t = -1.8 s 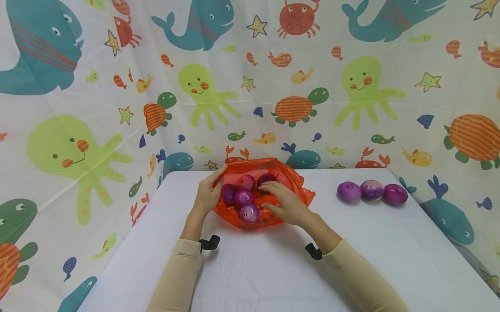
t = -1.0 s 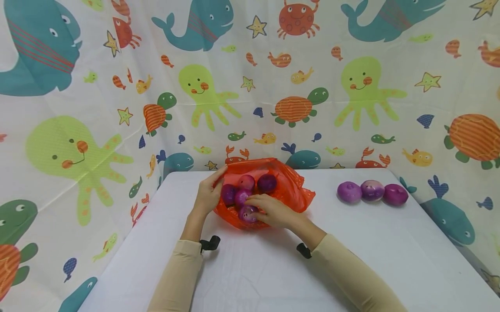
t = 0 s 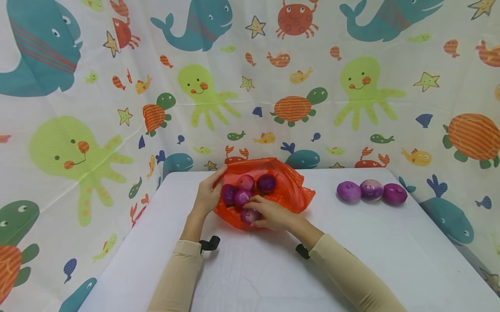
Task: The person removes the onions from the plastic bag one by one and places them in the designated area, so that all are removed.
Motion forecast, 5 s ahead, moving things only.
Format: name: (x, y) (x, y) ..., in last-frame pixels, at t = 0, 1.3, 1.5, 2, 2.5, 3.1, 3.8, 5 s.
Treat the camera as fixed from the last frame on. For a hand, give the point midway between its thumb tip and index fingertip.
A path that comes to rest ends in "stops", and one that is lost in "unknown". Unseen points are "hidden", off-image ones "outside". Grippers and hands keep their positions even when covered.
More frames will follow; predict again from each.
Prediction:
purple onion: (251, 216) (270, 184) (279, 177) (291, 170) (302, 165) (312, 164) (322, 166) (325, 174)
right hand: (242, 218) (263, 186) (273, 178) (286, 170) (297, 165) (306, 162) (316, 165) (319, 172)

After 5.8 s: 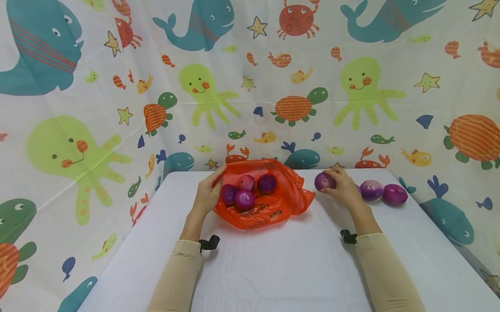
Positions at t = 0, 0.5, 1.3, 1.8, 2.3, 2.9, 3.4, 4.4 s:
right hand: (319, 180) (318, 185) (319, 187) (322, 187) (320, 187) (321, 187) (315, 171) (282, 170)

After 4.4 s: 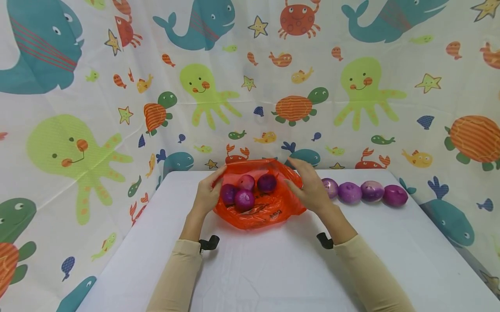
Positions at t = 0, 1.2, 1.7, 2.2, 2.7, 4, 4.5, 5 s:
magenta onion: (245, 200) (245, 200) (243, 200) (244, 199) (249, 192) (309, 173) (341, 171) (362, 178)
right hand: (282, 170) (238, 192) (235, 202) (237, 201) (241, 194) (302, 175) (335, 170) (353, 177)

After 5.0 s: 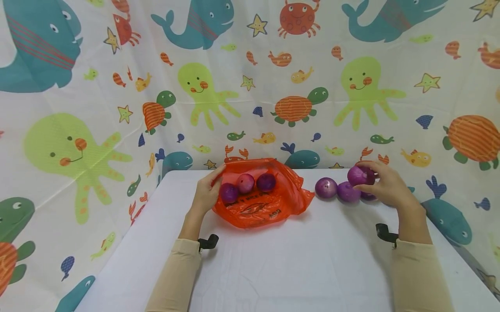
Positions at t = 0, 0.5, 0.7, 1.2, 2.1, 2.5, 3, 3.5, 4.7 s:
magenta onion: (361, 177) (376, 186) (382, 189) (392, 196) (404, 210) (408, 212) stops
right hand: (353, 177) (368, 185) (375, 188) (386, 196) (399, 210) (404, 213) (402, 212) (402, 213) (371, 171)

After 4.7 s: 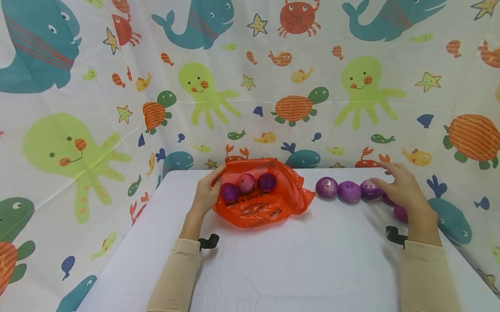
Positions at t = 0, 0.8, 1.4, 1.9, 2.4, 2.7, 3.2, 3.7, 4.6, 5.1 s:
right hand: (371, 171) (328, 169) (309, 171) (290, 176) (272, 180) (267, 182) (263, 182) (258, 183) stops

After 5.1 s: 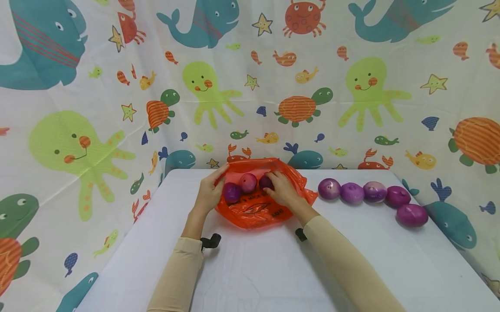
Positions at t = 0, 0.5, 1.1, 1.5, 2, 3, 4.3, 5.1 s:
dark purple onion: (268, 183) (268, 183) (266, 186) (265, 188) (265, 189) (265, 186) (275, 182) (294, 176)
right hand: (259, 182) (259, 182) (259, 185) (257, 188) (257, 189) (256, 187) (267, 185) (286, 178)

